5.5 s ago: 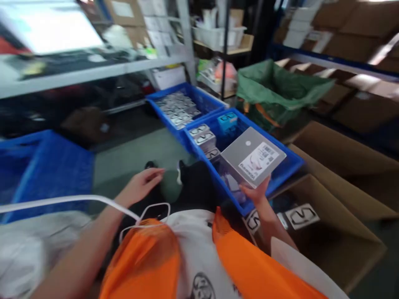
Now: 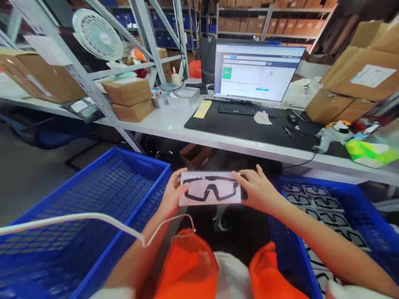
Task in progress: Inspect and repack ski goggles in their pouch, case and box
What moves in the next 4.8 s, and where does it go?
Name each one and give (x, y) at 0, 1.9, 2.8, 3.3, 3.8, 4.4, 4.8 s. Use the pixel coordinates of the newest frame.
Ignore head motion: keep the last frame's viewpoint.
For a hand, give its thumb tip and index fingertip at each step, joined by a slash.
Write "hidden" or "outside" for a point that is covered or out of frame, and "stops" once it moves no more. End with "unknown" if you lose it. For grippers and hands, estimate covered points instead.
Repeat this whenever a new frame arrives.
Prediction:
silver goggle-print box cover: (210, 189) hidden (202, 101) stops
silver inner box tray: hidden (249, 120) (248, 118) (241, 122) (238, 109) (234, 108) (234, 108)
black zippered goggle case: hidden (255, 117) (246, 113) (256, 115) (278, 92) (260, 120) (269, 127)
right hand: (240, 196)/(231, 174) (256, 125)/(257, 109) (244, 102)/(249, 106) (257, 126)/(252, 107) (285, 94)/(291, 82) (263, 125)/(264, 126) (282, 122)/(279, 127)

